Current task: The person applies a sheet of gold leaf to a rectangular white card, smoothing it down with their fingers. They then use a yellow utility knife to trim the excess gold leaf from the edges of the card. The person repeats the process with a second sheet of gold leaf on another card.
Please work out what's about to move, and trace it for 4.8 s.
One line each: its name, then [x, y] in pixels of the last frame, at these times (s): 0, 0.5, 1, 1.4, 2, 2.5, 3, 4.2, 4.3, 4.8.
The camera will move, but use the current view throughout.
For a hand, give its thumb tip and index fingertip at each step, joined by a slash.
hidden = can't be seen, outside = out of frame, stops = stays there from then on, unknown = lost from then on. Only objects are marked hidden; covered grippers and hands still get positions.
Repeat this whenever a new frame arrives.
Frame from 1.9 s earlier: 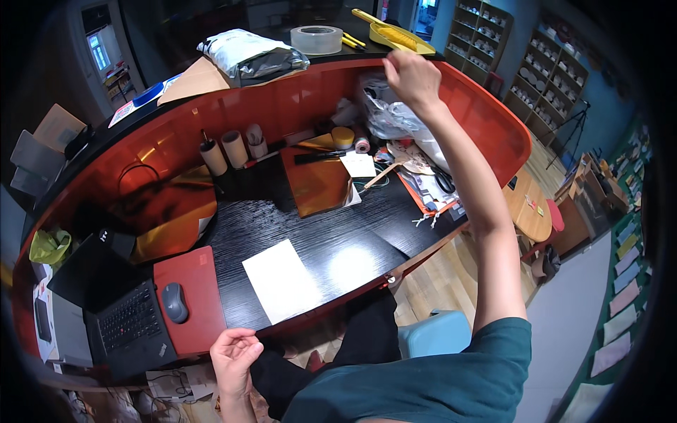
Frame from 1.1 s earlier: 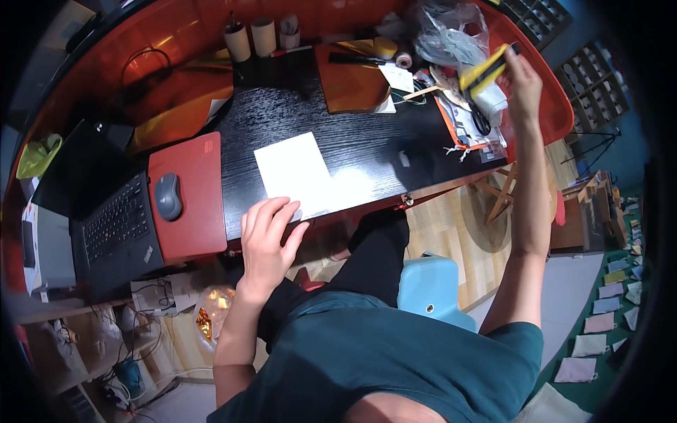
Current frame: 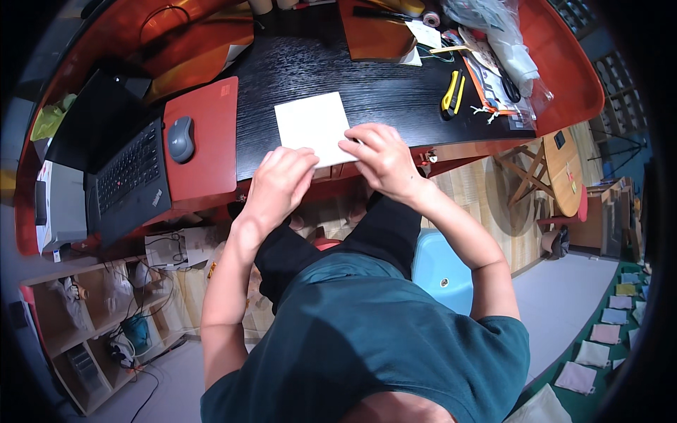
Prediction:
white-backed gold foil sheet: [314, 130] [316, 131] [317, 130] [315, 130] [321, 105] [333, 130] [338, 115] [341, 113] [341, 113] [332, 111]
left hand: [309, 170]/[314, 156] [306, 136]/[299, 140] [311, 146]/[304, 144] [304, 143]/[297, 142] [358, 132]/[348, 111] [320, 172]/[318, 156] [316, 119]/[308, 118] [351, 139]/[354, 112] stops
right hand: [355, 160]/[348, 144] [345, 125]/[353, 125] [351, 130]/[356, 127] [348, 129]/[352, 126] [353, 135]/[348, 112] [372, 149]/[371, 121] [360, 109]/[366, 107] [363, 95]/[372, 96] [363, 96]/[370, 89] [350, 95]/[336, 87]

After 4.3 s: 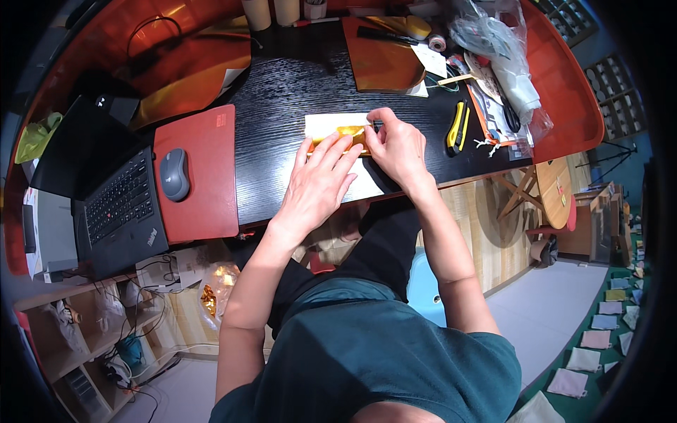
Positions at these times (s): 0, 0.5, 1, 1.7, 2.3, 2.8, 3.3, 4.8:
white-backed gold foil sheet: [344, 148] [335, 146] [335, 146] [341, 159] [343, 161] [340, 159] [341, 159] [341, 168]
left hand: [354, 175]/[357, 147] [354, 173]/[354, 145] [355, 172]/[353, 144] [363, 199]/[363, 163] [339, 159]/[347, 147] [329, 176]/[341, 155] [321, 181]/[352, 169] [346, 209]/[345, 173]
right hand: [366, 128]/[372, 120] [352, 127]/[339, 118] [350, 128]/[336, 120] [389, 143]/[371, 128] [368, 161]/[367, 152] [357, 168]/[366, 150] [380, 177]/[365, 163] [379, 157]/[362, 141]

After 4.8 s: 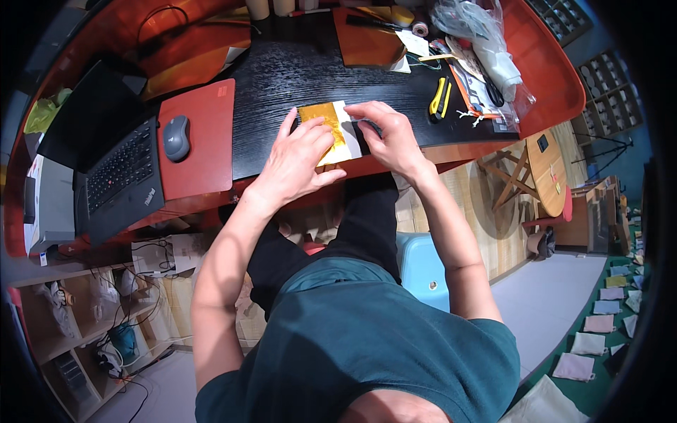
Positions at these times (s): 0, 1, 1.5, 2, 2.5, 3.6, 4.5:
white-backed gold foil sheet: [329, 133] [318, 137] [313, 140] [307, 125] [314, 123] stops
left hand: [335, 172]/[333, 138] [305, 143]/[304, 131] [282, 131]/[278, 127] [322, 144]/[314, 120] [332, 142]/[317, 116] stops
right hand: [364, 123]/[348, 108] [336, 126]/[330, 118] [325, 121]/[326, 106] [328, 111]/[332, 107] [331, 103]/[335, 100] stops

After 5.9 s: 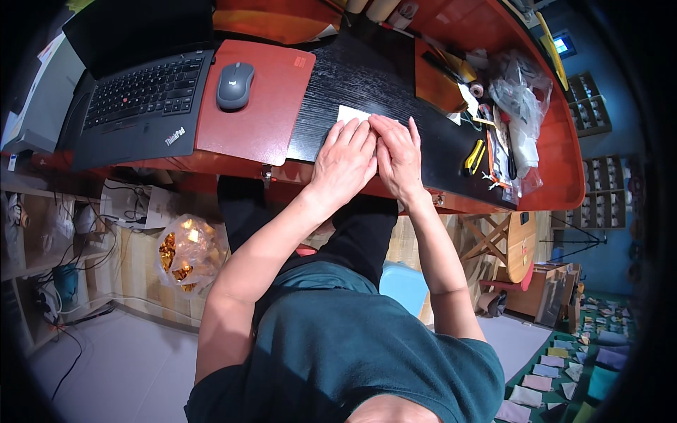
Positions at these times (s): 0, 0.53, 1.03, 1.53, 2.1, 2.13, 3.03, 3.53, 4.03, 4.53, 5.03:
white-backed gold foil sheet: [359, 127] [358, 127] [358, 127] [365, 134] [361, 140] [360, 140] [362, 137] [390, 147] [385, 145] stops
left hand: [371, 157]/[374, 130] [371, 157]/[373, 131] [372, 157]/[372, 130] [366, 160]/[366, 131] [359, 154]/[354, 135] [359, 149]/[353, 134] [358, 134]/[364, 127] [381, 185]/[390, 165] [368, 155]/[368, 148] [369, 149]/[361, 144] [367, 146]/[359, 139]
right hand: [380, 140]/[372, 120] [378, 141]/[371, 118] [378, 141]/[370, 117] [374, 147]/[373, 131] [386, 157]/[387, 140] [386, 157]/[388, 140] [381, 148]/[386, 146] [399, 180]/[407, 154] [400, 168]/[401, 162] [402, 156]/[404, 153] [400, 155]/[404, 154]

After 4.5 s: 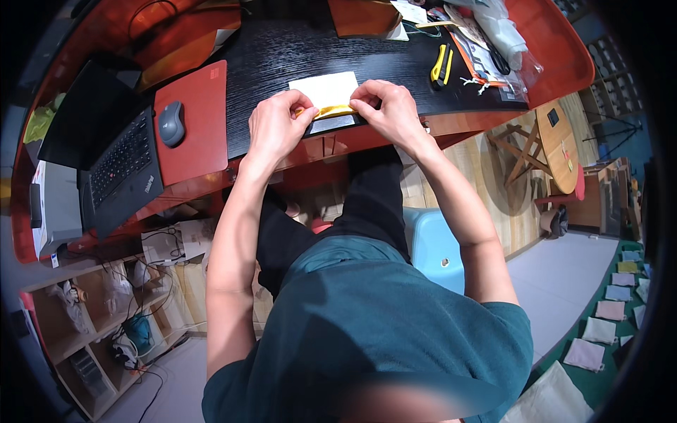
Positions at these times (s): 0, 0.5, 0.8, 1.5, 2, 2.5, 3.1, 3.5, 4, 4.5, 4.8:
white-backed gold foil sheet: [326, 100] [326, 101] [327, 101] [326, 97] [326, 96] [323, 95] [326, 95] [327, 99] [324, 100] [330, 96] [354, 110]
left hand: [315, 112]/[307, 110] [313, 110]/[304, 107] [313, 108]/[303, 105] [310, 105]/[299, 102] [310, 103]/[299, 101] [311, 127]/[325, 111] [308, 136]/[324, 110] [311, 138]/[329, 110] [288, 144]/[301, 120] [343, 134]/[339, 113] [343, 125]/[333, 109]
right hand: [354, 102]/[357, 97] [352, 102]/[358, 99] [351, 99]/[358, 95] [349, 96]/[359, 94] [350, 96]/[359, 94] [350, 96]/[359, 93] [347, 128]/[339, 112] [370, 123]/[363, 112] [371, 118]/[365, 110] [360, 124]/[362, 120] [371, 119]/[372, 100]

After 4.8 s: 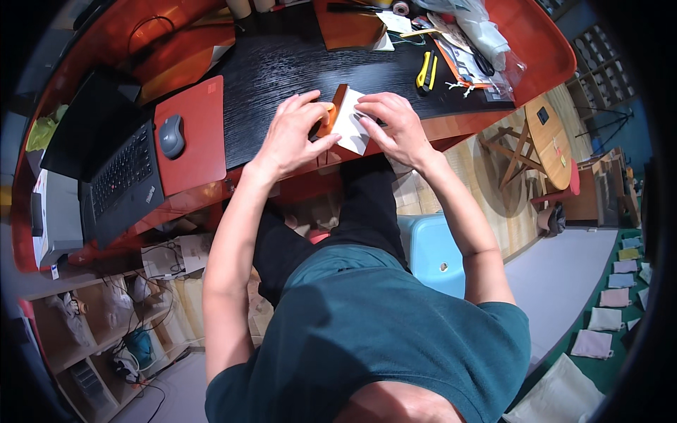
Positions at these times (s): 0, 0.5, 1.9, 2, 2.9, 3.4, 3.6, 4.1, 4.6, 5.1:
white-backed gold foil sheet: [344, 119] [328, 120] [320, 115] [321, 115] [321, 113] [320, 113] [319, 113] [316, 110] [326, 115] [322, 110]
left hand: [334, 134]/[324, 119] [318, 128]/[313, 110] [318, 139]/[318, 118] [318, 141]/[317, 119] [315, 142]/[316, 119] [316, 143]/[323, 116] [315, 145]/[323, 118] [320, 144]/[322, 122] [314, 145]/[321, 121] [312, 138]/[317, 114]
right hand: [361, 126]/[361, 109] [340, 149]/[331, 126] [342, 99]/[344, 95] [343, 98]/[345, 94] [341, 99]/[346, 95] [341, 100]/[345, 95] [339, 100]/[345, 95] [334, 117]/[329, 104] [369, 129]/[362, 112] [338, 110]/[344, 99]

